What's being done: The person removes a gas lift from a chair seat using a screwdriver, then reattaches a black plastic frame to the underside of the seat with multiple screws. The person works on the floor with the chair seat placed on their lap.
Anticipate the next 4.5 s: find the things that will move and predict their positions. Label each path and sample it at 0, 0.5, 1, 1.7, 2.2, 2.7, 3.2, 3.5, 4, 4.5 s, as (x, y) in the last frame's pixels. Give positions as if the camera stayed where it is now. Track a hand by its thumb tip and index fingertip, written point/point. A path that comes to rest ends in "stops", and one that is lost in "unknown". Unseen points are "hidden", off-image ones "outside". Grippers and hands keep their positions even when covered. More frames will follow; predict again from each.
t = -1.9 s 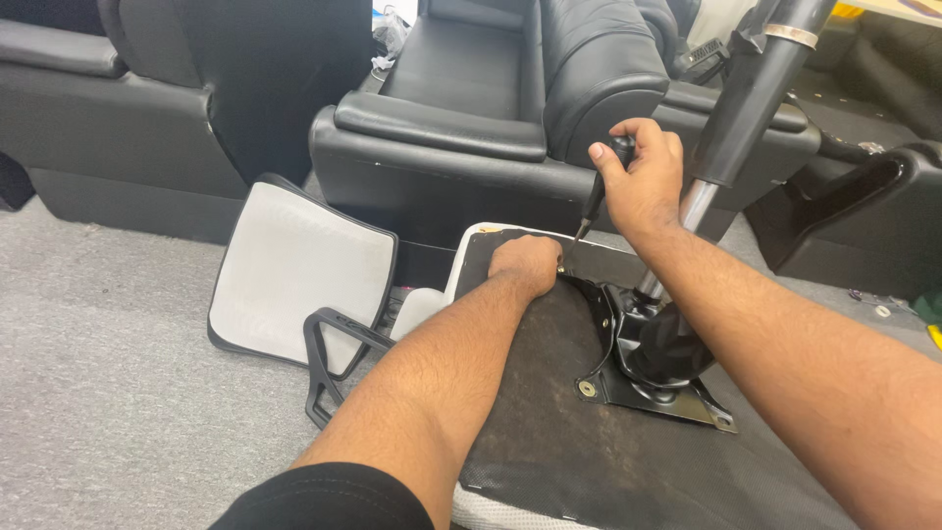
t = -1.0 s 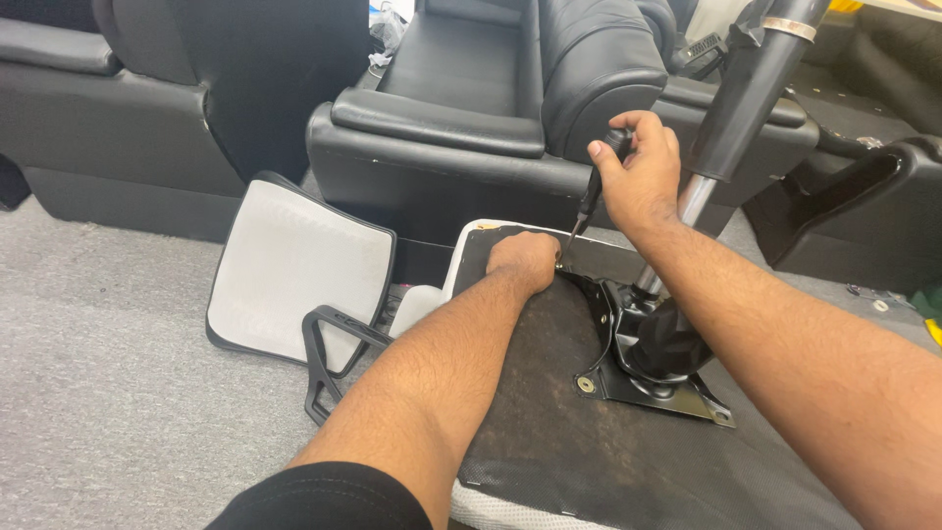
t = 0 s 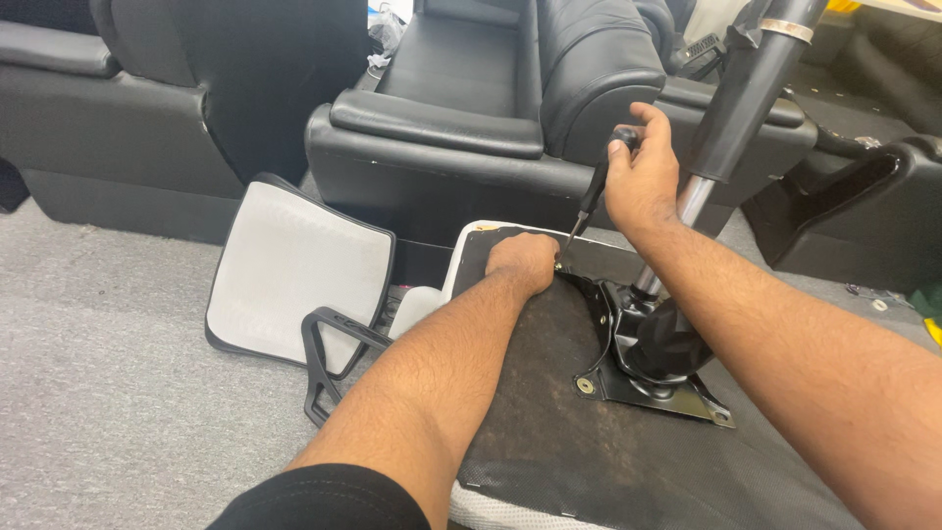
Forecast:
right hand: (613, 140)/(633, 105) (619, 139)/(629, 105) (614, 137)/(617, 115) (607, 148)/(617, 119) (615, 140)/(630, 100) (609, 140)/(633, 104) (611, 135)/(626, 108) (602, 143)/(614, 120) (610, 134)/(624, 101) (620, 135)/(624, 101)

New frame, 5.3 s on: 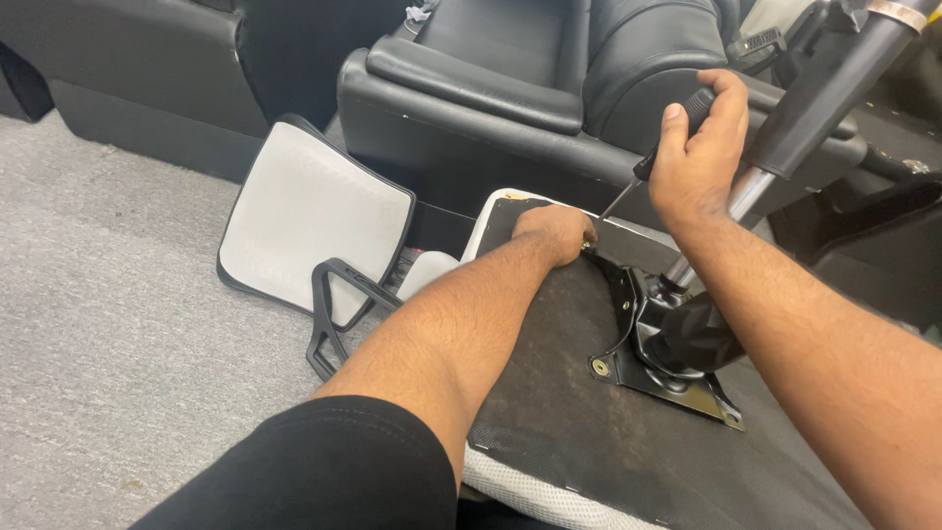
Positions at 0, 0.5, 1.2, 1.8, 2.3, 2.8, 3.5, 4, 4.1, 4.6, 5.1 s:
metal screw: (584, 244) (584, 238) (585, 240) (585, 238) (586, 236) (587, 237) (582, 240) (582, 239) (581, 236) (581, 231) (581, 223)

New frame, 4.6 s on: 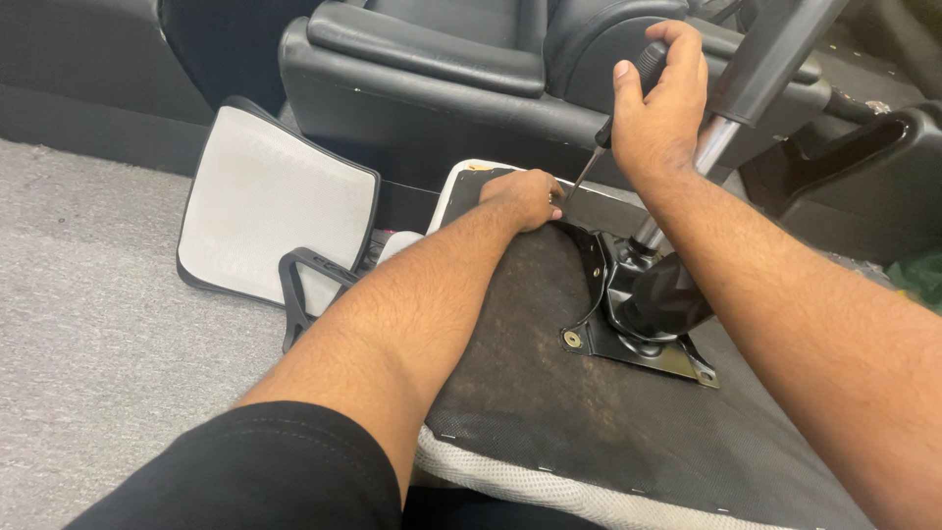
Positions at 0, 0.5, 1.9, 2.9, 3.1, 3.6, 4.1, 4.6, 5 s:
black-handled screwdriver: (608, 132) (611, 133) (754, 123) (713, 250) (710, 252) (707, 245) (687, 240) (788, 199) (748, 235)
gas lift with black mounting plate: (705, 155) (705, 155) (705, 155) (695, 169) (706, 170) (705, 155) (738, 161) (845, 155) (789, 199)
left hand: (560, 215)/(560, 196) (562, 202)/(550, 204) (525, 186)/(533, 182) (549, 186)/(545, 187) (553, 187)/(550, 190) (584, 218)/(584, 219) (590, 228)/(594, 219) (581, 238)/(577, 241) (552, 250)/(552, 255)
right hand: (626, 69)/(657, 32) (631, 71)/(661, 34) (855, 6)/(844, 39) (685, 175)/(717, 150) (694, 184)/(723, 151) (693, 185)/(697, 132) (680, 181)/(713, 162) (789, 156)/(841, 128) (750, 203)/(790, 183)

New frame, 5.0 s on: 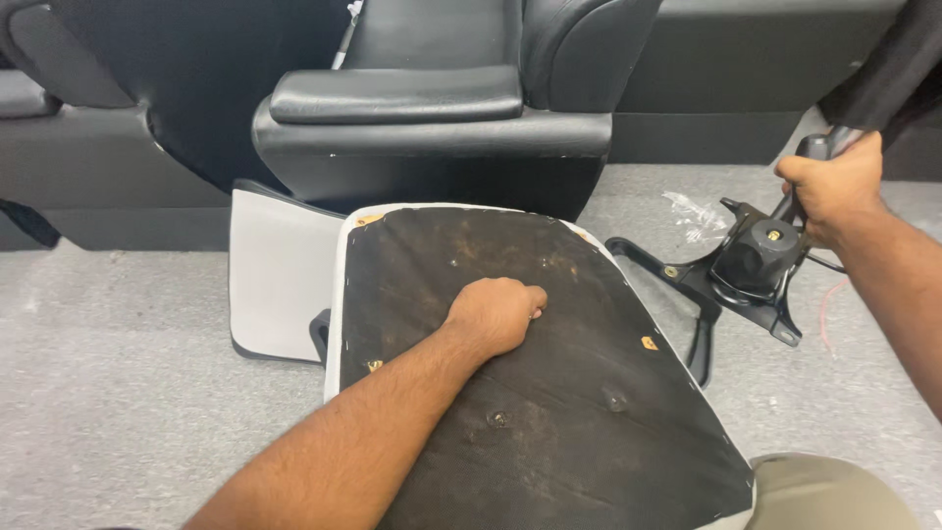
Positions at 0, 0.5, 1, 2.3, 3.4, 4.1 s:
black-handled screwdriver: (787, 209) (709, 269) (648, 286) (652, 313) hidden hidden
gas lift with black mounting plate: (829, 159) (725, 210) (656, 227) (642, 247) (652, 268) (652, 268)
white chair seat with black underside: (527, 375) (527, 375) (527, 375) (527, 375) (561, 371) (574, 377)
left hand: (530, 310)/(534, 311) (532, 293)/(521, 298) (531, 288)/(528, 288) (530, 273)/(522, 278) (535, 261)/(526, 266) (366, 278)/(358, 288)
right hand: (780, 169)/(830, 131) (695, 229)/(727, 202) (635, 255)/(659, 224) (626, 291)/(641, 288) (664, 286)/(641, 320) (704, 343)/(688, 349)

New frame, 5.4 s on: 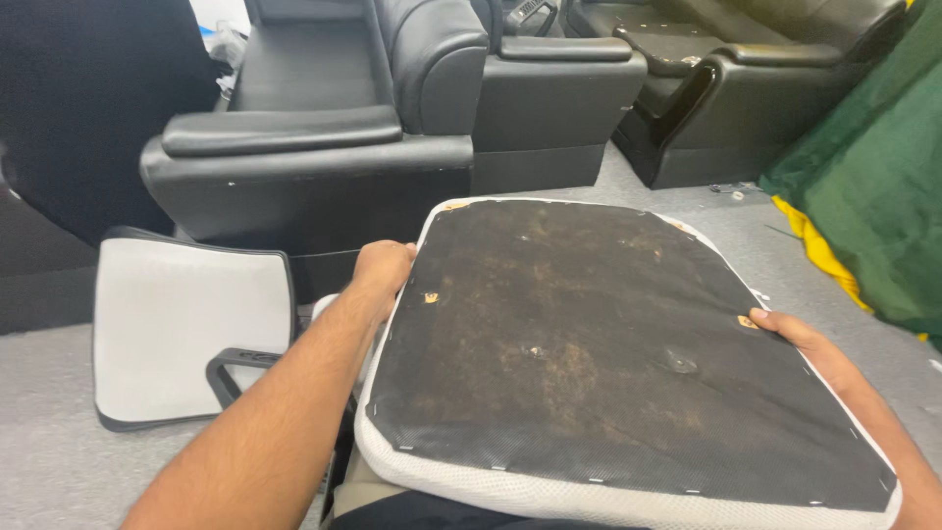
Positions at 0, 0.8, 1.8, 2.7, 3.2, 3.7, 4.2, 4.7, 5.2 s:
black-handled screwdriver: hidden hidden (742, 407) (648, 281) (598, 363) (595, 403) (614, 373) (570, 326) (551, 310)
white chair seat with black underside: (603, 346) (679, 360) (626, 380) (622, 407) (639, 399) (638, 416) (651, 395) stops
handful of metal screws: hidden hidden hidden hidden hidden hidden hidden (514, 320) (506, 297)
left hand: (416, 247)/(422, 257) (518, 297)/(525, 305) (490, 358)/(490, 368) (536, 379)/(533, 388) (538, 345)/(536, 359) (534, 350)/(534, 357) (525, 317)/(531, 338) (498, 302)/(516, 305) (488, 279)/(510, 271)
right hand: (757, 315)/(740, 332) (802, 338)/(783, 353) (697, 337)/(693, 354) (644, 291)/(641, 272) (601, 381)/(607, 362) (607, 418)/(614, 406) (611, 387)/(625, 387) (566, 327)/(559, 334) (541, 316)/(542, 317)

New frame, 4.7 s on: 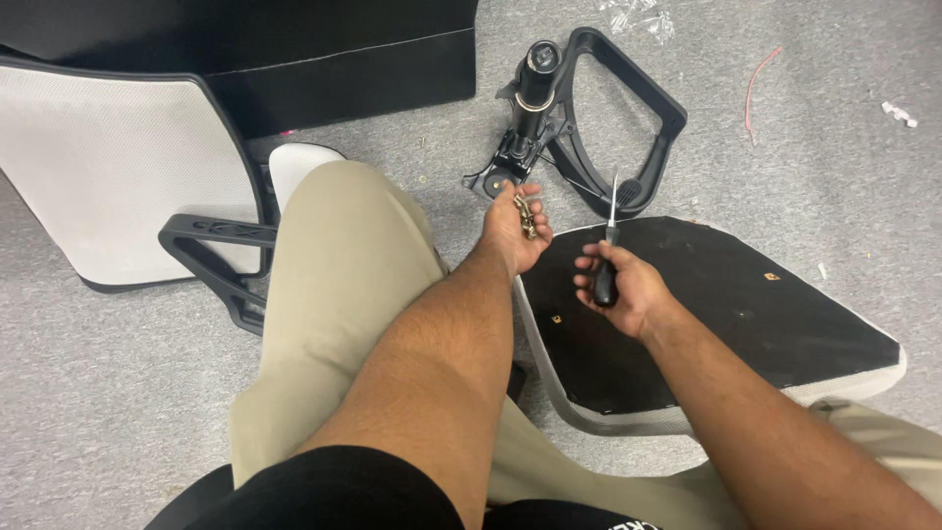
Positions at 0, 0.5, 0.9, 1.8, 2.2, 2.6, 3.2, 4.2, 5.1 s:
black-handled screwdriver: (609, 243) (586, 223) (599, 239) (600, 273) (598, 274) (597, 276) (605, 255) (714, 211) (689, 128)
handful of metal screws: (525, 215) (517, 184) (499, 214) hidden hidden hidden hidden (599, 179) hidden
left hand: (506, 182)/(533, 192) (491, 151)/(531, 138) (484, 162)/(498, 183) (411, 141)/(399, 158) (410, 147)/(394, 152) (403, 153)/(395, 151) (441, 149)/(443, 165) (625, 143)/(635, 138) (664, 111)/(675, 139)
right hand: (604, 245)/(590, 253) (568, 232)/(569, 231) (570, 244)/(577, 248) (580, 284)/(581, 289) (576, 284)/(577, 289) (572, 286)/(574, 289) (584, 268)/(582, 269) (679, 211)/(671, 207) (671, 157)/(674, 113)

